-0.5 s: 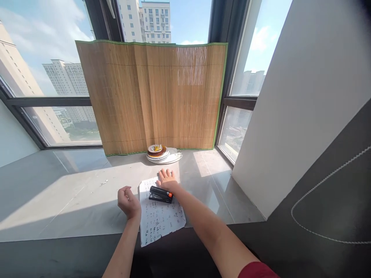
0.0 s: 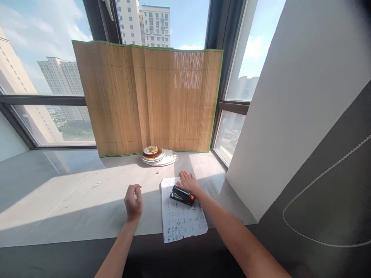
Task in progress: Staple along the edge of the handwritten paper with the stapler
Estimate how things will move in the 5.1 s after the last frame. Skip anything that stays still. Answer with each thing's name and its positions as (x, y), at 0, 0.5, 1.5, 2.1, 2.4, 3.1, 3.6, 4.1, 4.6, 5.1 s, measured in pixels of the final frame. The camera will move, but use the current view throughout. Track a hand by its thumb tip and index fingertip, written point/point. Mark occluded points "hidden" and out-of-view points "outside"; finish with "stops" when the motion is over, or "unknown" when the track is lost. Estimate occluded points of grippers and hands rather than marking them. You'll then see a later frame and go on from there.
black stapler with orange button: (182, 196) (184, 196) (206, 181) (206, 181) (207, 181) (206, 181) (207, 179) (209, 178) (181, 192) (180, 195)
left hand: (138, 188)/(141, 189) (167, 189)/(172, 183) (176, 187)/(182, 186) (193, 191)/(200, 188) (193, 192)/(200, 188) (192, 191)/(200, 189) (193, 191)/(197, 189) (175, 188)/(178, 185) (164, 184)/(168, 185) (154, 183)/(161, 181)
right hand: (176, 182)/(178, 173) (185, 180)/(186, 173) (211, 180)/(206, 174) (208, 181)/(202, 175) (209, 181)/(201, 175) (209, 184)/(198, 177) (211, 181)/(208, 172) (208, 179)/(211, 176) (184, 192)/(182, 187) (189, 188)/(184, 184)

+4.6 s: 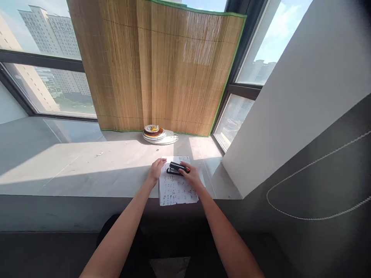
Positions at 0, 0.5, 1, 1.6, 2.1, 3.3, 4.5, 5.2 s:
black stapler with orange button: (178, 168) (177, 170) (167, 168) (168, 166) (178, 169) (180, 173) stops
left hand: (163, 160)/(166, 161) (153, 159)/(160, 158) (152, 160)/(159, 158) (157, 162)/(159, 159) (164, 160)/(163, 156) (158, 154)/(159, 152) (171, 168)/(172, 161) (172, 169)/(172, 167)
right hand: (181, 168)/(179, 165) (186, 166)/(182, 162) (172, 170)/(163, 169) (172, 169)/(163, 167) (174, 169)/(176, 163) (199, 160)/(197, 160) (181, 174)/(179, 167) (182, 173)/(180, 166)

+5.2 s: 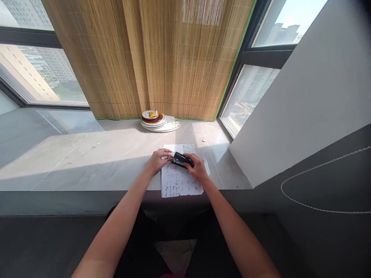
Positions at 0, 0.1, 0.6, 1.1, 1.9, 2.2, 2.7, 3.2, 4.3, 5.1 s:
black stapler with orange button: (183, 161) (184, 159) (186, 157) (210, 152) (206, 150) (207, 150) (207, 151) (207, 150) (213, 147) (202, 160)
handwritten white paper sheets: (181, 171) (181, 171) (181, 171) (181, 171) (181, 171) (181, 171) (181, 171) (181, 171) (181, 171) (202, 172)
left hand: (173, 158)/(174, 156) (173, 158)/(173, 151) (179, 168)/(179, 147) (183, 160)/(186, 158) (193, 165)/(199, 155) (193, 166)/(200, 156) (193, 166)/(199, 157) (193, 166)/(199, 156) (190, 156)/(195, 149) (136, 154)/(140, 153)
right hand: (185, 162)/(183, 155) (187, 161)/(184, 155) (189, 157)/(187, 152) (213, 154)/(210, 148) (209, 149)/(202, 144) (210, 150)/(201, 145) (210, 150)/(201, 145) (211, 151)/(201, 145) (215, 148)/(215, 142) (212, 147)/(211, 145)

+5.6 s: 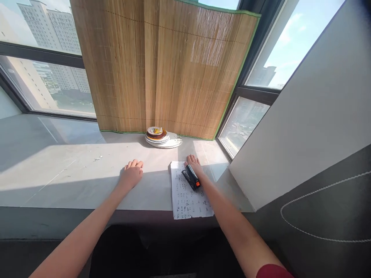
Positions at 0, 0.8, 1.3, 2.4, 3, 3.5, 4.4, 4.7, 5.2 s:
black stapler with orange button: (191, 178) (177, 176) (180, 177) (181, 176) (175, 171) (184, 179) (186, 182) stops
handwritten white paper sheets: (190, 191) (175, 192) (179, 191) stops
left hand: (141, 170)/(144, 170) (135, 162)/(138, 161) (164, 174)/(169, 171) (155, 167)/(158, 161) (156, 168)/(162, 165) (161, 166)/(164, 163) (158, 163)/(159, 165) (162, 157)/(162, 155) (160, 165)/(162, 164)
right hand: (186, 164)/(186, 158) (176, 163)/(176, 157) (184, 167)/(184, 168) (182, 179)/(182, 171) (177, 176)/(167, 173) (180, 179)/(183, 170) (201, 159)/(199, 162) (199, 159)/(199, 161) (198, 158)/(201, 158)

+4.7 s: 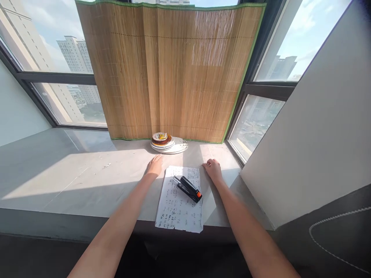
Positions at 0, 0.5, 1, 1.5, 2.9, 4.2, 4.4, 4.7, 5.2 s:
black stapler with orange button: (190, 189) (190, 189) (190, 189) (189, 187) (194, 183) (207, 172) stops
left hand: (165, 162)/(165, 160) (164, 171)/(165, 170) (164, 173)/(167, 172) (172, 176)/(171, 175) (179, 183)/(179, 174) (195, 187)/(197, 178) stops
right hand: (205, 164)/(206, 166) (204, 163)/(207, 163) (206, 168)/(207, 172) (192, 192)/(193, 182) (195, 184)/(190, 176) (211, 172)/(205, 166) (212, 172)/(205, 167) (211, 173)/(204, 168) (210, 174)/(202, 169)

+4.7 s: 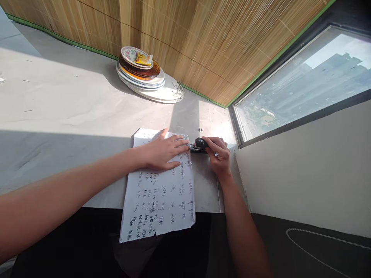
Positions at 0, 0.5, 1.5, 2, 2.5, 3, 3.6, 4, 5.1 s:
black stapler with orange button: (201, 145) (202, 146) (202, 147) (202, 147) (206, 139) (206, 137) (170, 150) (190, 158) (136, 141)
handwritten white paper sheets: (160, 182) (161, 181) (161, 181) (161, 181) (161, 181) (161, 181) (161, 181) (183, 178) (125, 167)
left hand: (178, 157)/(182, 144) (179, 160)/(184, 147) (179, 164)/(193, 153) (179, 164)/(192, 153) (178, 164)/(192, 155) (176, 150)/(177, 149) (144, 99)/(146, 112) (146, 100)/(146, 112) (16, 105)/(23, 117)
right hand: (208, 146)/(201, 138) (206, 147)/(197, 139) (205, 147)/(195, 140) (207, 147)/(196, 140) (216, 141)/(212, 131) (213, 141)/(213, 129) (172, 159)/(177, 143) (207, 148)/(205, 142) (132, 121)/(143, 107)

